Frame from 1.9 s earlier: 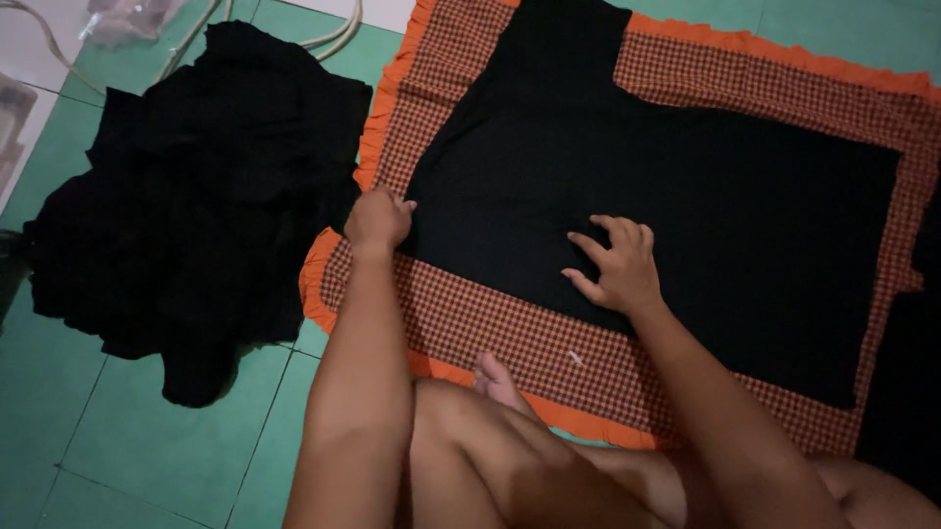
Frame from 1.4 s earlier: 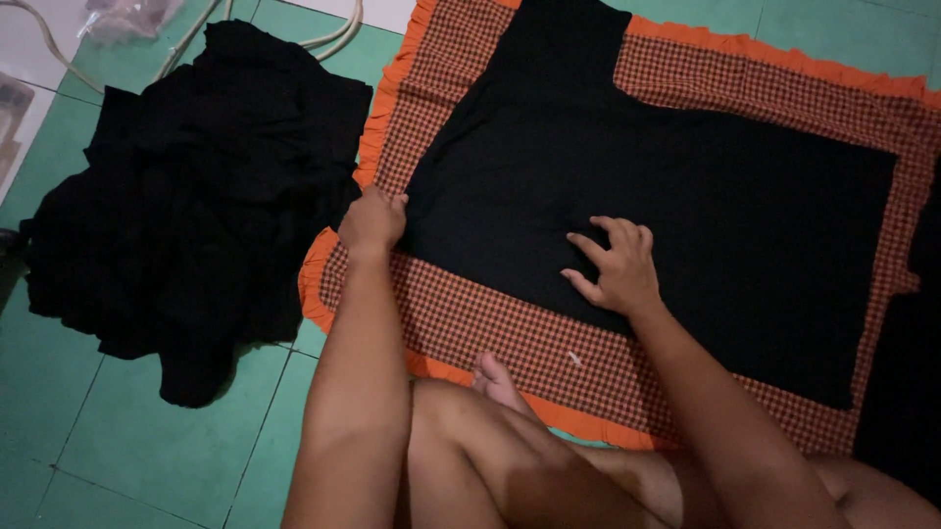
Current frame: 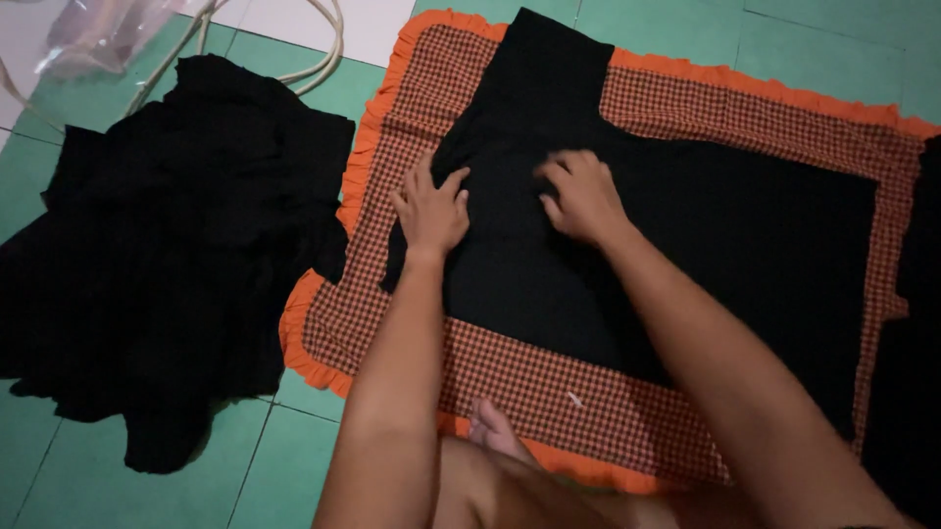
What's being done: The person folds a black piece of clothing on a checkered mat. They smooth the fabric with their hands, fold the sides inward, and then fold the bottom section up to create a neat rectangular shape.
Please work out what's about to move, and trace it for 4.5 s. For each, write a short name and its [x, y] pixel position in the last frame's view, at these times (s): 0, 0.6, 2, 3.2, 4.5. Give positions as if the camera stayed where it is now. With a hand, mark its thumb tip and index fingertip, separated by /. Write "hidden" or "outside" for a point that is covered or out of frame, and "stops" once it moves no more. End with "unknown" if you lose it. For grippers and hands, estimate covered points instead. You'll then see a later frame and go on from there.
black T-shirt: [632, 242] [616, 243] [588, 244] [598, 238] [617, 243]
left hand: [463, 192]/[464, 174] [461, 198]/[446, 154] [446, 179]/[430, 150] [440, 178]/[432, 175] [518, 173]/[512, 136]
right hand: [542, 202]/[541, 177] [503, 141]/[480, 120] [506, 104]/[493, 78] [557, 130]/[565, 113] [570, 179]/[572, 169]

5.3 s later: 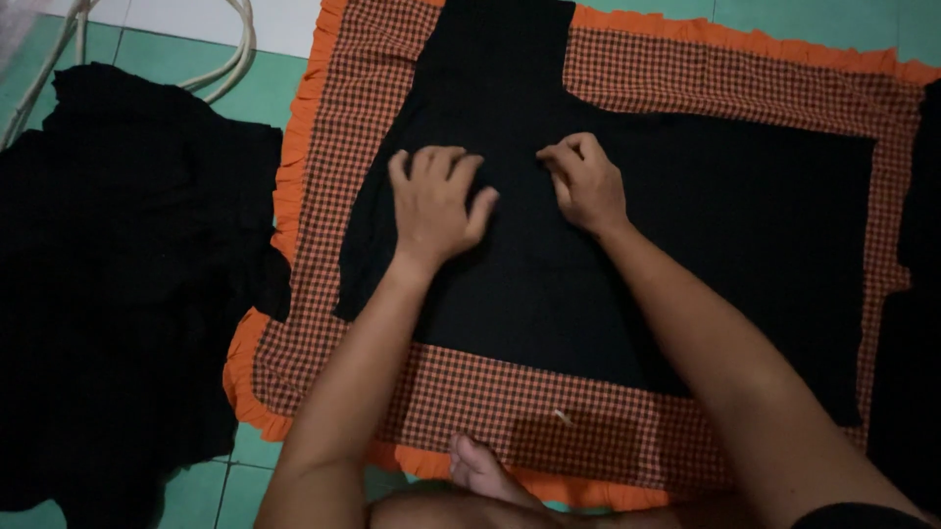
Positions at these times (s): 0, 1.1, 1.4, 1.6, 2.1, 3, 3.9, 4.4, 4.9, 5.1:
black T-shirt: [588, 242] [599, 234] [601, 239] [609, 238] [626, 247] [623, 261] [623, 252] [629, 245] [627, 234] [610, 234]
left hand: [496, 192]/[479, 160] [445, 116]/[457, 92] [448, 116]/[454, 105] [447, 120]/[451, 95] [383, 229]/[387, 219] [355, 310]/[363, 318] [431, 293]/[402, 220] [451, 243]/[446, 189] [451, 210]/[430, 162] [557, 266]/[556, 247]
right hand: [554, 162]/[541, 156] [548, 163]/[551, 157] [548, 163]/[551, 149] [548, 172]/[554, 133] [516, 262]/[515, 252] [490, 346]/[492, 341] [471, 333]/[481, 260] [556, 319]/[570, 264] [601, 324]/[607, 269] [729, 320]/[736, 298]

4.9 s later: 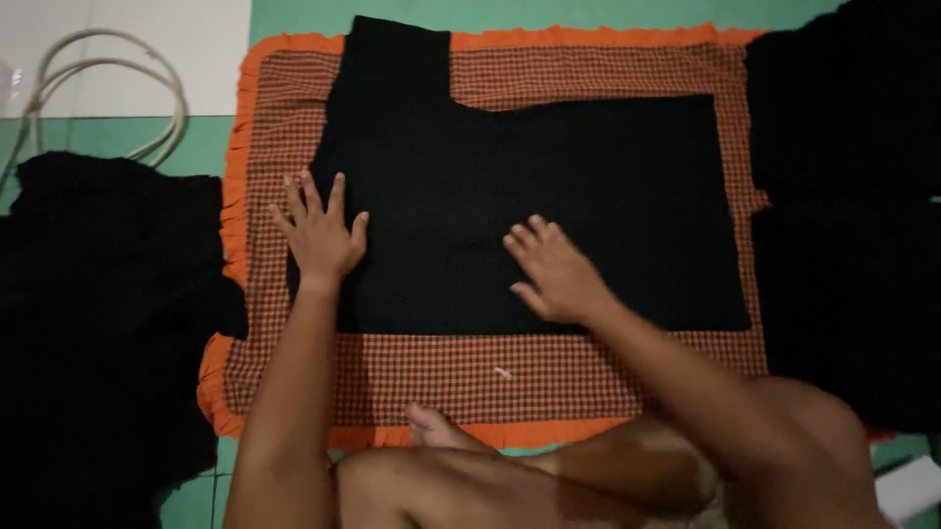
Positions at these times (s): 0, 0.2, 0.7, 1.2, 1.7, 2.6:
black T-shirt: [515, 206] [501, 208] [508, 209] [511, 210] [519, 202] [532, 219]
left hand: [365, 214]/[339, 177] [459, 242]/[455, 226] [526, 317]/[513, 240] [567, 334]/[571, 263] [571, 299]/[571, 235] [471, 111]/[468, 103]
right hand: [513, 285]/[507, 238] [617, 261]/[620, 242] [654, 318]/[654, 240] [680, 331]/[685, 251] [681, 317]/[683, 245] [701, 121]/[698, 95]

